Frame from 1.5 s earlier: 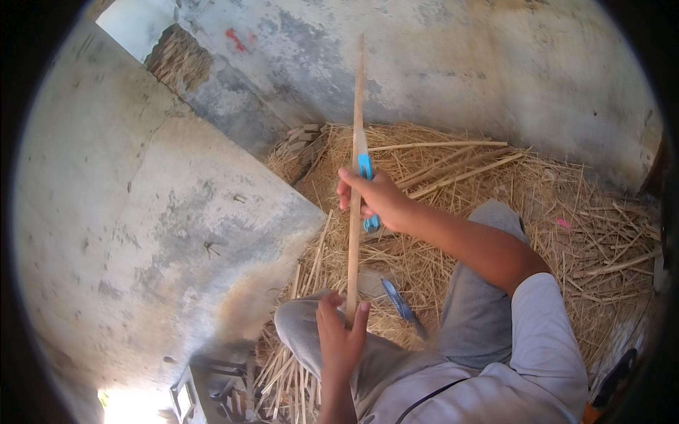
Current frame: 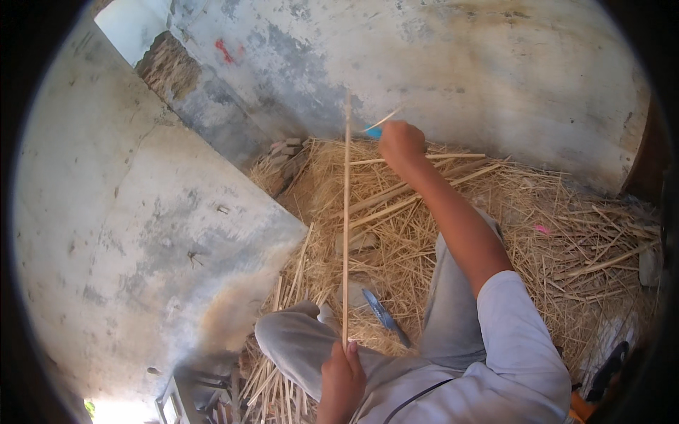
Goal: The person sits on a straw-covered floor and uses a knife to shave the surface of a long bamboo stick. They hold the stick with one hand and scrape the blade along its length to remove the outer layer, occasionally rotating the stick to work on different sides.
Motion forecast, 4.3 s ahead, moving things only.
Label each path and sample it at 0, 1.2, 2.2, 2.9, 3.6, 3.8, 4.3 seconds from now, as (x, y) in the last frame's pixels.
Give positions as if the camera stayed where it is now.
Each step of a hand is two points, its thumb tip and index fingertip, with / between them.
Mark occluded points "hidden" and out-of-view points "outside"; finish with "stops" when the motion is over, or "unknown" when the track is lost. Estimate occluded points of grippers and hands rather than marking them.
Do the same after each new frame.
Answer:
thin shaved bamboo strip: (347, 217) (274, 135) (313, 269) (303, 240) (316, 225) (322, 231) (324, 232)
blue utility knife: (380, 134) (351, 173) (341, 188) (330, 216) (336, 184) (337, 204) (347, 188)
left hand: (355, 344)/(354, 352) (249, 226)/(253, 240) (363, 284)/(351, 268) (317, 280)/(319, 290) (330, 286)/(330, 292) (332, 287)/(333, 295) (338, 300)/(337, 307)
right hand: (392, 138)/(394, 144) (329, 179)/(338, 195) (316, 193)/(326, 200) (331, 218)/(337, 214) (339, 181)/(344, 179) (338, 209)/(346, 211) (357, 190)/(360, 190)

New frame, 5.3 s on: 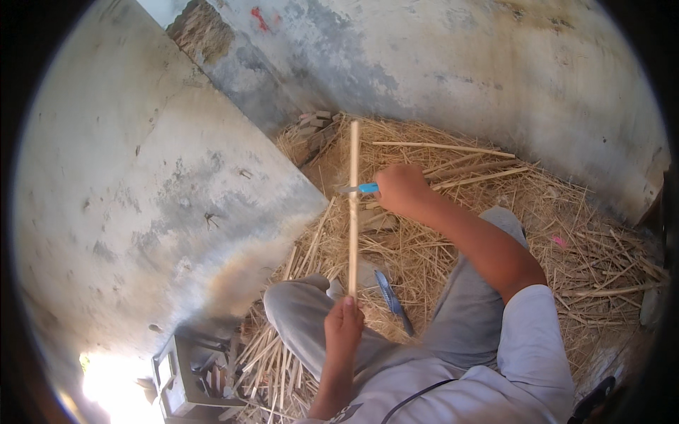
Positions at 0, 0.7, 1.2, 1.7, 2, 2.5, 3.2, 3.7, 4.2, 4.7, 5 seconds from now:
thin shaved bamboo strip: (353, 210) (368, 211) (353, 210) (415, 219) (259, 212) (284, 228) (319, 250) stops
blue utility knife: (376, 188) (396, 129) (386, 168) (444, 111) (446, 104) (427, 131) (418, 191) (416, 217) (424, 177) (419, 195) (380, 200)
wide bamboo slat: (451, 183) (451, 183) (451, 183) (451, 183) (451, 183) (451, 183) (438, 188) (432, 203) (433, 210) stops
wide bamboo slat: (451, 174) (451, 174) (451, 174) (451, 174) (451, 174) (451, 174) (451, 174) (451, 174) (433, 180) (423, 195) (374, 204)
left hand: (349, 298)/(362, 307) (370, 315)/(369, 328) (356, 301)/(361, 301) (369, 336)/(372, 333) (253, 275)/(251, 273) (345, 265)/(339, 261) (342, 307)/(337, 302) (351, 301)/(343, 296) (350, 307)/(346, 299) (348, 302)/(343, 293) (317, 237)/(295, 230)
right hand: (383, 192)/(389, 191) (409, 139)/(412, 141) (388, 173)/(394, 175) (443, 119)/(449, 125) (436, 116)/(444, 124) (421, 133)/(436, 145) (425, 195)/(421, 182) (422, 222)/(420, 217) (427, 184)/(429, 174) (430, 197)/(421, 188) (392, 200)/(379, 192)

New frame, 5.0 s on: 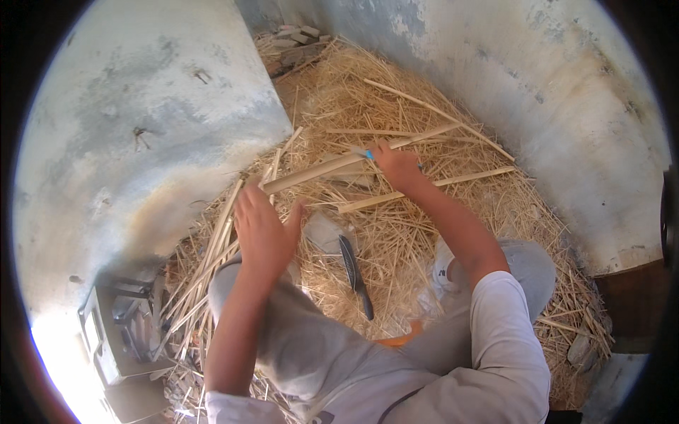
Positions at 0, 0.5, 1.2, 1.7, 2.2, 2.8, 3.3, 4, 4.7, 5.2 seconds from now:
blue utility knife: (373, 156) (356, 179) (400, 200) (400, 197) (397, 201) (369, 191) (377, 178) (376, 140) (540, 51) (554, 74)
wide bamboo slat: (430, 185) (430, 185) (430, 185) (405, 196) (386, 204) (386, 195) (385, 215) (381, 219) (386, 195) (389, 179)
wide bamboo slat: (359, 156) (346, 177) (379, 165) stops
curved bamboo slat with a node: (398, 134) (398, 134) (398, 134) (398, 134) (398, 134) (398, 134) (398, 134) (398, 141) (518, 44) (515, 76)
left hand: (295, 199)/(264, 183) (243, 189)/(231, 185) (274, 203)/(243, 185) (292, 215)/(271, 200) (292, 230)/(271, 215) (309, 221)/(291, 197) (291, 268)/(286, 265) (291, 276)/(285, 253) (299, 236)/(288, 228) (308, 208)/(296, 200)
right hand: (388, 161)/(376, 147) (369, 183)/(356, 174) (403, 205)/(401, 192) (401, 202)/(401, 191) (403, 209)/(403, 202) (363, 202)/(366, 197) (361, 176)/(362, 177) (378, 145)/(380, 141) (532, 27)/(520, 25) (565, 45)/(551, 40)

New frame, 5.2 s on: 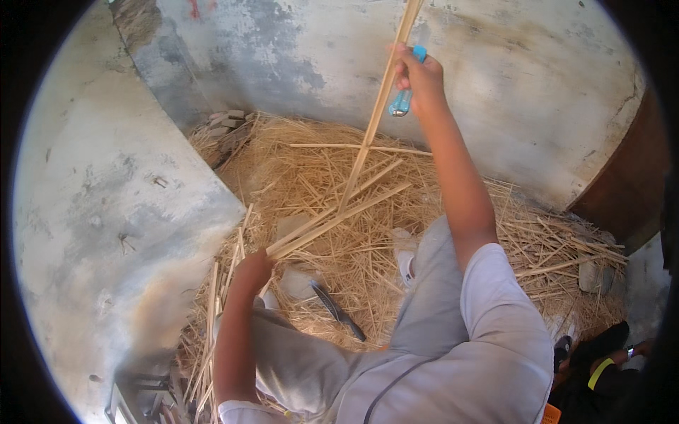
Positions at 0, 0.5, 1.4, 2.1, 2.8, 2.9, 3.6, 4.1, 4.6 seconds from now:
blue utility knife: (412, 72) (443, 63) (338, 240) (338, 261) stops
large black knife: (337, 311) (337, 311) (337, 311) (367, 283) (315, 286) (337, 262) (307, 267) (336, 280) (308, 297)
wide bamboo slat: (337, 219) (351, 211) (341, 213) stops
curved bamboo slat with a node: (384, 93) (354, 97) (195, 305) (186, 331) (270, 388) (283, 384) (297, 352) (283, 345) (279, 335)
left hand: (272, 261)/(262, 258) (284, 235)/(268, 233) (139, 328)/(163, 346) (155, 296)/(166, 304) (174, 342)/(213, 337) (183, 343)/(218, 336) (198, 307)/(209, 330) (201, 285)/(197, 328) (199, 289)/(204, 321)
right hand: (401, 47)/(392, 50) (453, 29)/(439, 27) (343, 259)/(340, 248) (376, 285)/(385, 279) (341, 317)/(349, 315) (346, 313)/(352, 311) (339, 315)/(346, 308) (336, 315)/(343, 315) (330, 319)/(338, 319)

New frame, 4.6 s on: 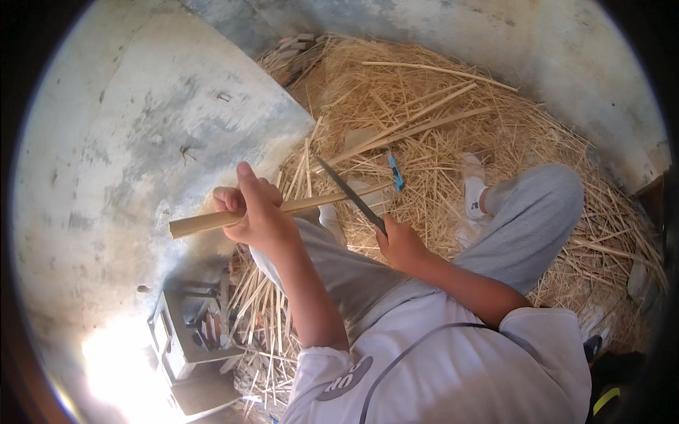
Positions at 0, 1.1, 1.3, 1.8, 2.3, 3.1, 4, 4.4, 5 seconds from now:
large black knife: (358, 201) (398, 124) (343, 215) (353, 203) (344, 191) (413, 148) (469, 60) (382, 85) (351, 187)
curved bamboo slat with a node: (295, 205) (266, 212) (259, 210) (247, 200) (252, 173) (261, 150) (252, 141) (258, 149) (257, 147)
left hand: (234, 168)/(236, 202) (114, 244)/(166, 245) (115, 229)/(164, 235) (118, 203)/(162, 212) (126, 143)/(164, 163) (134, 101)/(177, 114) (144, 75)/(187, 88) (137, 95)/(177, 106) (145, 86)/(185, 92)
right hand: (377, 228)/(385, 230) (383, 187)/(383, 193) (359, 240)/(369, 243) (367, 223)/(382, 230) (364, 200)/(368, 226) (406, 176)/(388, 195) (439, 102)/(417, 129) (402, 111)/(399, 153) (364, 180)/(380, 210)

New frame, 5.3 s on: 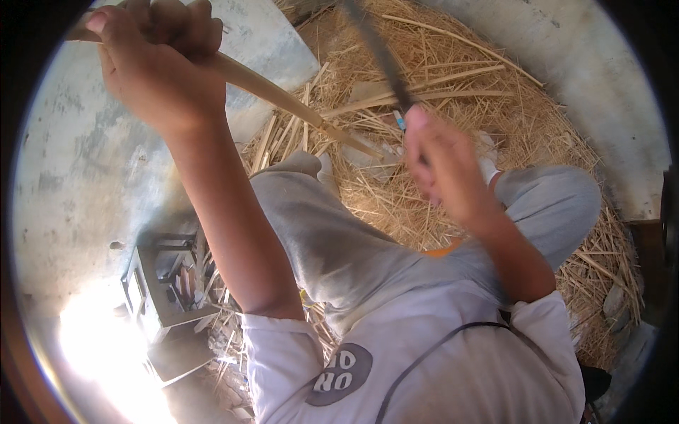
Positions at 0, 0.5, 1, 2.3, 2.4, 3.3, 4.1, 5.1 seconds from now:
large black knife: (395, 79) (359, 151) (370, 150) (398, 183) (388, 175) (382, 149) (461, 57) (506, 50)
curved bamboo slat with a node: (271, 93) (260, 99) (277, 97) (286, 98) (283, 101) (271, 96) (271, 108) (295, 77)
right hand: (423, 114)/(423, 163) (374, 165)/(379, 197) (374, 158)/(376, 189) (392, 187)/(395, 204) (388, 182)/(385, 201) (388, 156)/(392, 181) (471, 112)/(443, 141) (497, 94)/(473, 123)

